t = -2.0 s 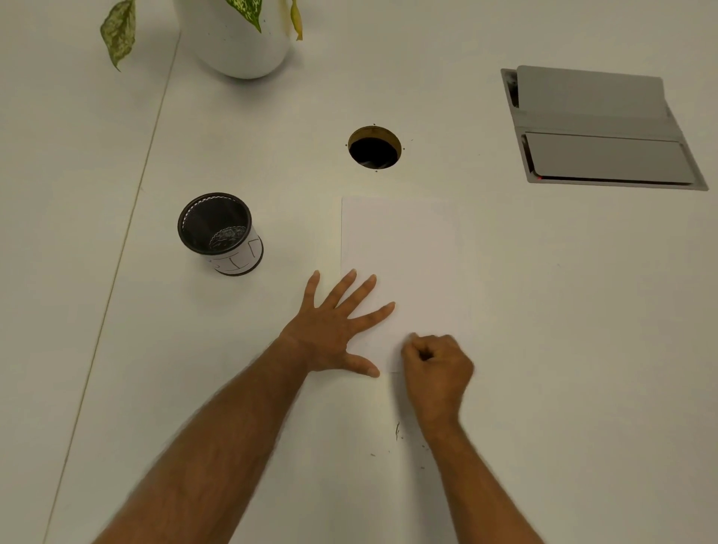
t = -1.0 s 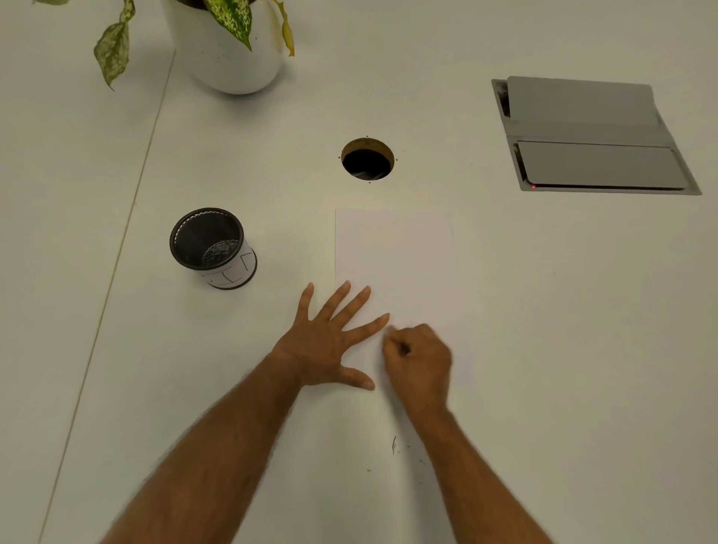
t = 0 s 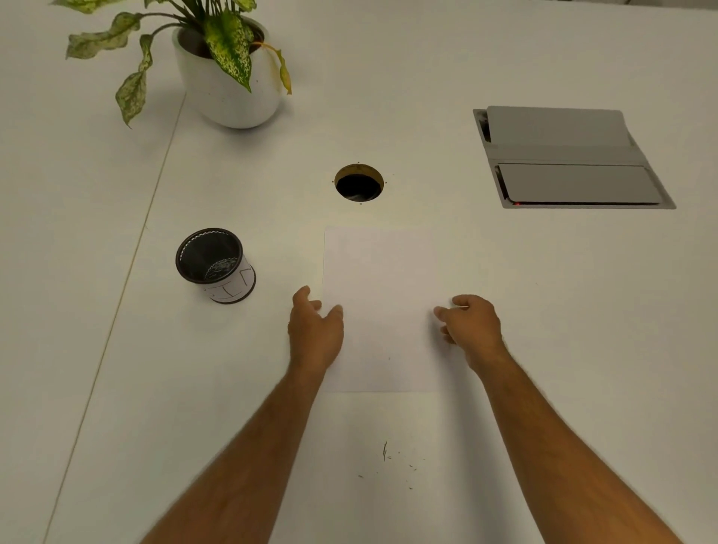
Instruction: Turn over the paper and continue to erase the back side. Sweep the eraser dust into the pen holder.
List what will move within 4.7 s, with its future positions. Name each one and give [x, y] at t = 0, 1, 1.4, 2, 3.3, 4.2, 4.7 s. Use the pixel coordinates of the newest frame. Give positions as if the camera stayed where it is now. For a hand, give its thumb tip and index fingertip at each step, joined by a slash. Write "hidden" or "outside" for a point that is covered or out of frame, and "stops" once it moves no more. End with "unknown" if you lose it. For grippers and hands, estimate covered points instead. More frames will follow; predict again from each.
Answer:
white paper sheet: [381, 306] [416, 345] [405, 361] [387, 292] [386, 309] stops
black mesh pen holder: [215, 265] [215, 265] [215, 265] [215, 265] [215, 265] [216, 264] [228, 289]
left hand: [334, 304]/[306, 287] [324, 370]/[319, 364] [313, 396]/[312, 387] [324, 287]/[314, 277] [307, 280]/[273, 248] [249, 282]/[164, 238] [260, 303]/[202, 264]
right hand: [438, 308]/[452, 302] [484, 394]/[492, 395] [484, 402]/[490, 402] [445, 295]/[456, 292] [439, 335]/[450, 327] [310, 481]/[320, 406] [330, 510]/[334, 421]

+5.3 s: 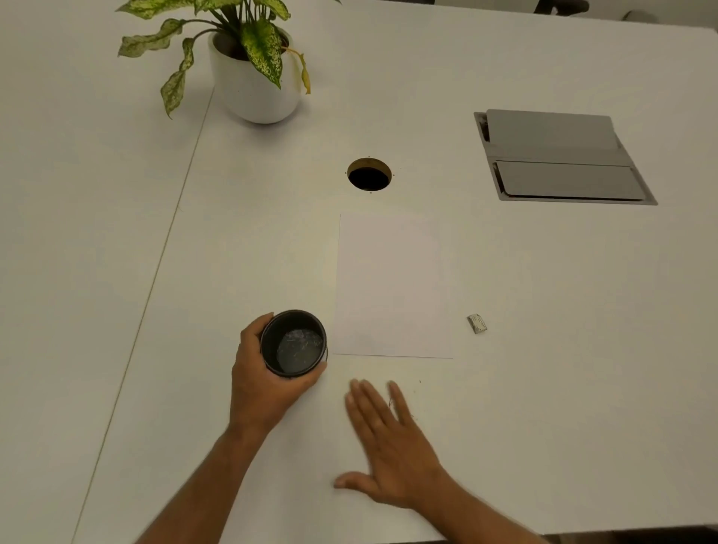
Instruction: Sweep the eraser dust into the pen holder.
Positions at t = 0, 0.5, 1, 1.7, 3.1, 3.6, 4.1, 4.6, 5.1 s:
black mesh pen holder: [294, 344] [311, 401] [314, 418] [319, 505] outside outside outside outside outside
left hand: [326, 371]/[275, 318] [342, 440]/[299, 370] [347, 454]/[301, 386] outside/[301, 466] outside outside/[353, 531] outside outside/[353, 530] outside/[354, 536]
right hand: [341, 470]/[360, 393] [360, 478]/[383, 397] [360, 472]/[411, 402] [377, 451]/[412, 377] outside/[374, 471] outside/[369, 510] outside/[356, 524] outside/[372, 466] outside/[368, 483]

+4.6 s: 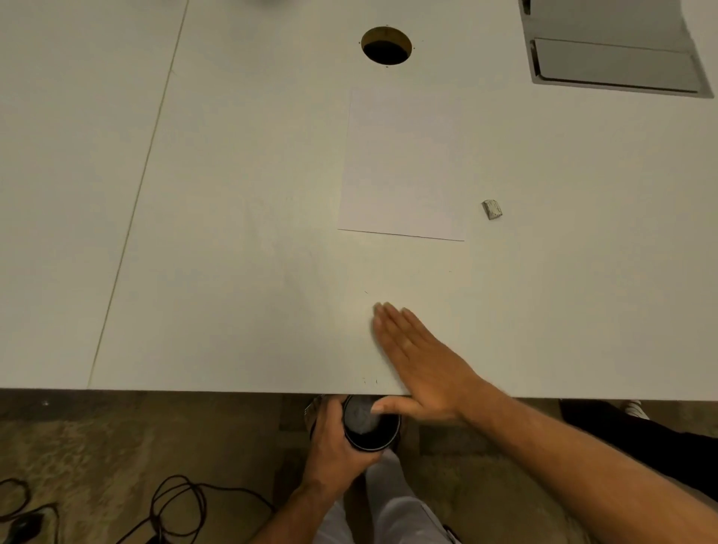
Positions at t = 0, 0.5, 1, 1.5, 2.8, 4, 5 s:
black mesh pen holder: [370, 423] [370, 421] [362, 427] [367, 421] [364, 422] [353, 240] [286, 95]
left hand: [395, 446]/[353, 391] [397, 445]/[354, 394] [392, 445]/[355, 401] [393, 448]/[354, 402] [393, 448]/[355, 402] [393, 264]/[335, 202] [316, 104]/[264, 73]
right hand: [374, 416]/[375, 326] [375, 431]/[370, 339] [377, 467]/[354, 373] [373, 438]/[356, 348] [374, 486]/[362, 398] [393, 222]/[428, 179] [391, 214]/[429, 170]

